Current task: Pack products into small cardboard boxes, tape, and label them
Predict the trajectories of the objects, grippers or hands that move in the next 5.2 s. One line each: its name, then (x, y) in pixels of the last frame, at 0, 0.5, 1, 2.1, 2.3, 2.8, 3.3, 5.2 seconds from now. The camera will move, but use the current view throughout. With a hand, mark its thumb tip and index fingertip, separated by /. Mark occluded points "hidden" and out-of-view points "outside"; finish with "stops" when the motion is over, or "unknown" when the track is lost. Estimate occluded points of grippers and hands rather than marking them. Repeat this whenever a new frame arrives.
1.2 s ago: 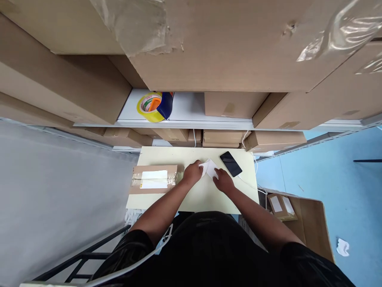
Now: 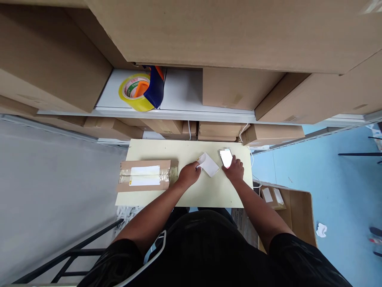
white shipping label: (202, 160) (202, 161) (199, 164) (182, 162) (187, 176) (139, 197) (85, 227) (113, 197)
white shipping label: (210, 166) (210, 166) (208, 165) (201, 163) (207, 166) stops
smartphone: (226, 158) (229, 163) (230, 168) stops
left hand: (199, 167)/(200, 168) (201, 170)/(201, 171) (196, 164)/(195, 167) (174, 161)/(175, 167) (174, 174)/(179, 178) (98, 220)/(115, 212) (41, 246)/(59, 241) (64, 212)/(64, 215)
right hand: (224, 166)/(234, 155) (226, 171)/(237, 162) (213, 173)/(214, 163) (196, 169)/(201, 153) (186, 175)/(186, 166) (124, 213)/(132, 208) (75, 239)/(91, 231) (116, 212)/(127, 208)

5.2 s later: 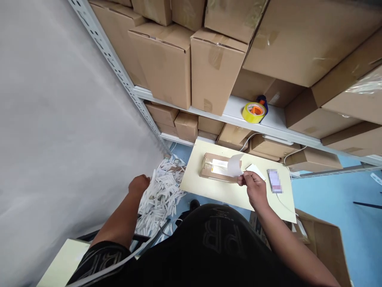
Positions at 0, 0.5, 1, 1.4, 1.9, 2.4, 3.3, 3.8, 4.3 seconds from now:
white shipping label: (235, 165) (226, 168) (223, 167) (221, 167) (227, 163) (301, 177) outside hidden hidden
small taped cardboard parcel: (220, 168) (220, 168) (220, 168) (220, 168) (227, 164) (306, 178) outside (381, 248) hidden
left hand: (154, 177)/(152, 180) (213, 166)/(211, 173) (214, 163)/(212, 166) (211, 163)/(208, 156) (214, 163)/(212, 159) (287, 171)/(282, 162) outside (331, 200)/(322, 200) (287, 209)/(280, 207)
right hand: (245, 173)/(242, 176) (242, 178)/(240, 174) (232, 173)/(229, 172) (232, 172)/(232, 171) (246, 168)/(243, 170) (333, 197)/(315, 193) outside unknown

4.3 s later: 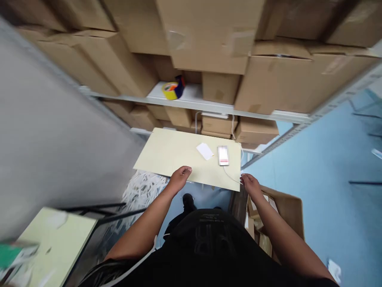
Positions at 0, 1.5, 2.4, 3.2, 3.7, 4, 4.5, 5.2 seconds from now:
left hand: (191, 169)/(192, 171) outside (26, 249)/(11, 257) outside/(7, 286) outside outside outside (10, 266)/(33, 251)
right hand: (242, 174)/(240, 177) (45, 242)/(59, 238) (64, 233)/(78, 229) (47, 265)/(35, 261) (12, 282)/(13, 271) (22, 282)/(15, 269) outside/(21, 276) (48, 230)/(64, 221)

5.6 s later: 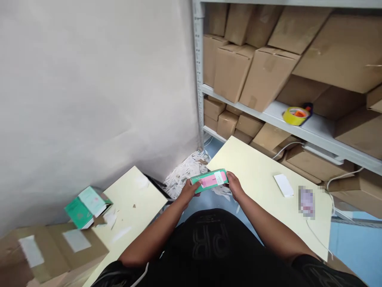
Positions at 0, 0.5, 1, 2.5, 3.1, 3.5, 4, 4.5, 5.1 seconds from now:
green product box: (209, 181) (241, 167) (237, 148) (249, 158) (247, 155) (247, 154) (245, 152) (242, 151) (238, 151)
left hand: (201, 180)/(198, 182) (238, 172)/(235, 158) (240, 155)/(236, 146) (240, 159)/(244, 158) (241, 157)/(247, 152) (243, 155)/(246, 152) (240, 151)/(244, 148) (237, 153)/(241, 147) (239, 147)/(236, 144)
right hand: (226, 173)/(224, 174) (245, 170)/(241, 174) (243, 163)/(244, 160) (241, 162)/(247, 155) (241, 163)/(250, 154) (245, 160)/(249, 155) (241, 158)/(247, 160) (239, 158)/(245, 156) (239, 157)/(243, 153)

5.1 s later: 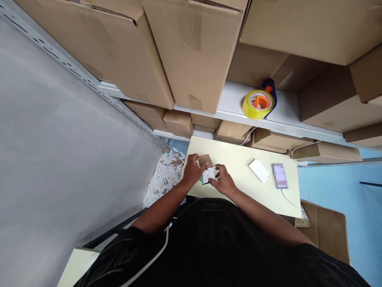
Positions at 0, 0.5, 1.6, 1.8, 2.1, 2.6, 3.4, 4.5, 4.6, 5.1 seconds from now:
green product box: (207, 172) (213, 172) (216, 169) (215, 171) (216, 172) (217, 176) (236, 156) stops
pink tumbler: hidden (212, 175) (212, 175) (213, 174) (212, 172) (214, 165) (220, 166) stops
left hand: (207, 164)/(202, 159) (206, 170)/(209, 165) (213, 181)/(209, 170) (211, 180)/(210, 170) (211, 178)/(212, 168) (211, 169)/(214, 151) (220, 161)/(216, 153) (225, 167)/(221, 156) (228, 170)/(222, 156) (230, 170)/(221, 156)
right hand: (211, 178)/(214, 169) (217, 176)/(216, 164) (212, 184)/(215, 164) (212, 184)/(212, 165) (211, 181)/(211, 164) (211, 181)/(214, 160) (226, 179)/(224, 169) (224, 184)/(218, 173) (221, 186)/(222, 172) (216, 184)/(226, 169)

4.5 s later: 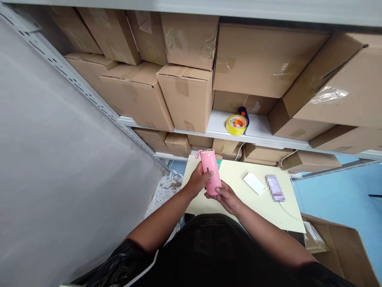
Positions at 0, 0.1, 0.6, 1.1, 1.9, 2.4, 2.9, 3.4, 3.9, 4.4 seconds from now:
green product box: (218, 163) (218, 163) (218, 163) (218, 163) (214, 168) (214, 167) (215, 175) (214, 177) (217, 179) (218, 179)
pink tumbler: (211, 172) (212, 171) (212, 172) (214, 174) (234, 191) (248, 195) (231, 165) (219, 178) (217, 185) hidden
left hand: (214, 172)/(211, 165) (217, 174)/(212, 165) (219, 175)/(212, 166) (221, 177)/(214, 166) (216, 159)/(213, 163) (216, 154)/(213, 157) (210, 170)/(209, 173) (209, 178)/(208, 183) (211, 185)/(210, 185) (216, 182)/(215, 168)
right hand: (215, 187)/(210, 181) (212, 190)/(214, 180) (209, 191)/(218, 177) (214, 189)/(220, 177) (240, 182)/(242, 176) (255, 187)/(258, 183) (243, 161)/(246, 155) (216, 181)/(218, 171) (226, 190)/(226, 180) (221, 190)/(220, 183)

